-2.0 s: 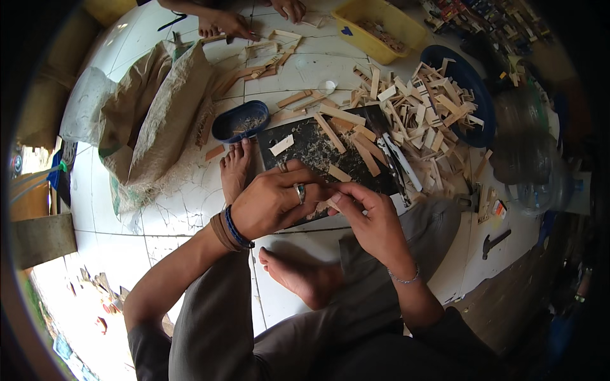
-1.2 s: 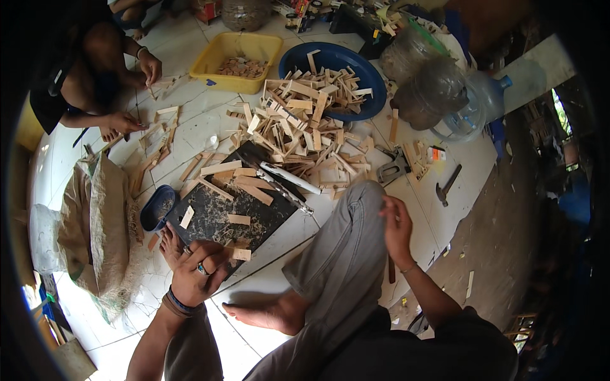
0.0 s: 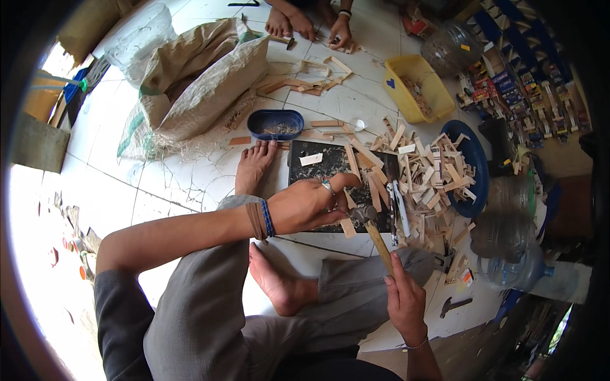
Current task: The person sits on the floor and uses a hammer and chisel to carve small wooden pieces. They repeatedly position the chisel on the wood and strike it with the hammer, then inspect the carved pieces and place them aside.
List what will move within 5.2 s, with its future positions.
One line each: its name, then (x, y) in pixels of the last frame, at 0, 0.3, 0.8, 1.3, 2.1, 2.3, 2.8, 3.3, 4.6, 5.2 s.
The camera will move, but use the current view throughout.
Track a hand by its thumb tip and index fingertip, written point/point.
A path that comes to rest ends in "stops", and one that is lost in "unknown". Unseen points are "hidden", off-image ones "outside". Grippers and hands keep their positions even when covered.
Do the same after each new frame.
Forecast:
wooden-handled hammer: (377, 239) (395, 236) (375, 239) (396, 241) (343, 266) (340, 259) stops
left hand: (344, 217)/(357, 184) (346, 215)/(356, 186) (345, 215)/(355, 188) (345, 214)/(354, 188) (335, 226)/(350, 203) (334, 224)/(352, 201) (348, 230)/(366, 210) (345, 226)/(357, 205) (345, 230)/(356, 212) (340, 217)/(347, 210)
right hand: (389, 280)/(394, 253) (397, 275)/(407, 249) (391, 279)/(396, 252) (395, 276)/(405, 250) (355, 281)/(359, 270) (353, 267)/(355, 258) (362, 228)/(359, 220) (363, 224)/(358, 218) (362, 223)/(357, 220) (352, 218)/(349, 215)

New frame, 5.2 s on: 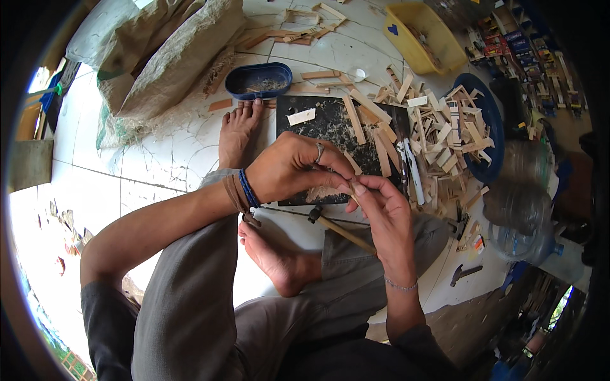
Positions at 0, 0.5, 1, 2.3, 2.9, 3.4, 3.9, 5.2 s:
wooden-handled hammer: (346, 233) (346, 233) (346, 233) (346, 233) (341, 243) (386, 214) (416, 206) (392, 203)
left hand: (341, 188)/(349, 179) (340, 184)/(348, 174) (340, 189)/(349, 168) (338, 188)/(345, 175) (340, 191)/(343, 179) (339, 189)/(343, 177) (342, 188)/(344, 178) (341, 185)/(350, 152)
right hand: (356, 187)/(353, 183) (358, 181)/(353, 174) (363, 186)/(354, 178) (364, 184)/(360, 180) (356, 257)/(360, 245) (397, 255)/(405, 221) (409, 247)/(422, 213) (401, 241)/(408, 208)

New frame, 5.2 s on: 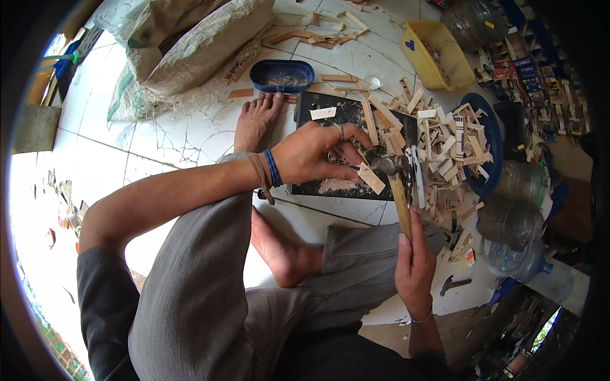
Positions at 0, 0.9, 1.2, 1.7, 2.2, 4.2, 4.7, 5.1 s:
wooden-handled hammer: (400, 199) (394, 202) (452, 229) (388, 206) (419, 212) (341, 240) stops
joined wooden strip assembly: (370, 177) (370, 182) (370, 180) (370, 184) (370, 176) (364, 202) (361, 201) (337, 191)
left hand: (355, 179)/(365, 150) (355, 181)/(359, 152) (355, 181)/(359, 151) (355, 181)/(358, 151) (354, 176)/(358, 151) (353, 204)/(364, 197) (355, 203)/(363, 195) (333, 206)/(351, 186)
right hand: (404, 237)/(413, 207) (412, 245)/(426, 218) (418, 248)/(435, 221) (402, 243)/(413, 215) (406, 245)/(420, 222) (377, 206)/(360, 212) (372, 207)/(359, 211) (360, 206)/(349, 211)

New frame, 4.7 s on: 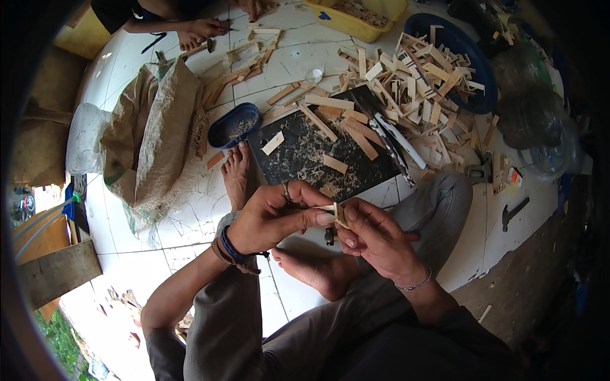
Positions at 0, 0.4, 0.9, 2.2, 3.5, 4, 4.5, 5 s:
joined wooden strip assembly: (333, 211) (311, 210) (291, 188) (307, 171) (331, 191) (327, 186) stops
short flat wooden piece: (335, 164) (335, 164) (335, 164) (352, 173) (330, 186) stops
left hand: (323, 219)/(330, 205) (310, 229)/(317, 202) (275, 192)/(277, 178) (298, 180)/(294, 164) (335, 208)/(333, 185) (283, 181)/(282, 150) (225, 137)/(225, 129) (243, 128)/(246, 126)
right hand: (349, 209)/(338, 220) (347, 208)/(338, 219) (339, 191)/(334, 187) (355, 177)/(350, 167) (342, 180)/(341, 175) (339, 178)/(341, 175) (336, 185)/(340, 181) (333, 187)/(335, 181)

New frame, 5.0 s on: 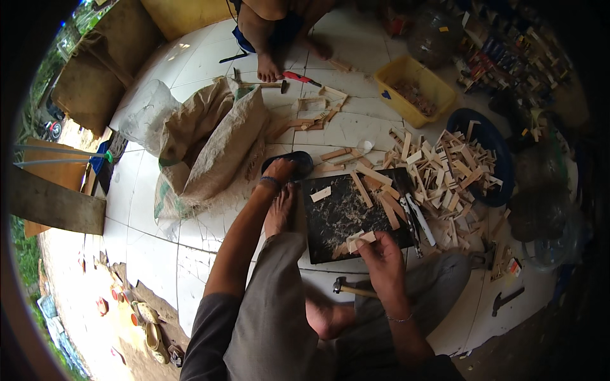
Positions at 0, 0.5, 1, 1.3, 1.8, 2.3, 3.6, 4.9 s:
joined wooden strip assembly: (355, 239) (354, 239) (354, 240) (355, 239) (350, 243) (345, 226) (344, 227) (352, 234)
short flat wooden piece: (362, 241) (363, 239) (364, 237) (368, 235) (361, 236) (354, 219) (354, 221) (365, 227)
left hand: (291, 170)/(294, 169) (283, 165)/(285, 160) (285, 163)/(285, 155) (319, 187)/(321, 183) (336, 253)/(347, 249) (332, 249)/(346, 236) (333, 246)/(347, 237) (335, 246)/(339, 240)
right hand: (358, 242)/(361, 238) (358, 240)/(361, 236) (361, 237)/(362, 235) (363, 235)/(366, 231) (356, 236)/(358, 236) (350, 223)/(351, 221) (347, 223)/(351, 223) (362, 226)/(364, 224)

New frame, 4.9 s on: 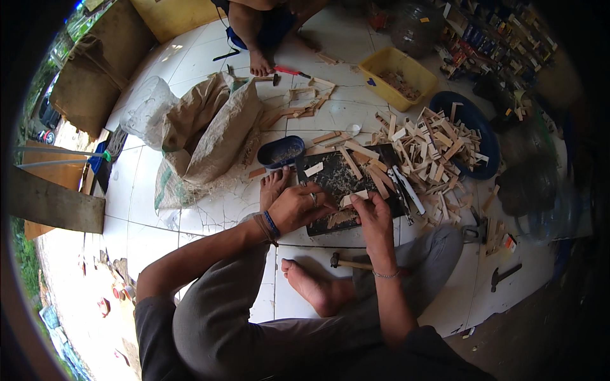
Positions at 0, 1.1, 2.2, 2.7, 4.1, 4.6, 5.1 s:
left hand: (329, 215)/(333, 209) (345, 208)/(350, 196) (346, 207)/(349, 197) (346, 207)/(348, 196) (332, 197)/(333, 192) (334, 195)/(339, 191) (331, 194)/(338, 192)

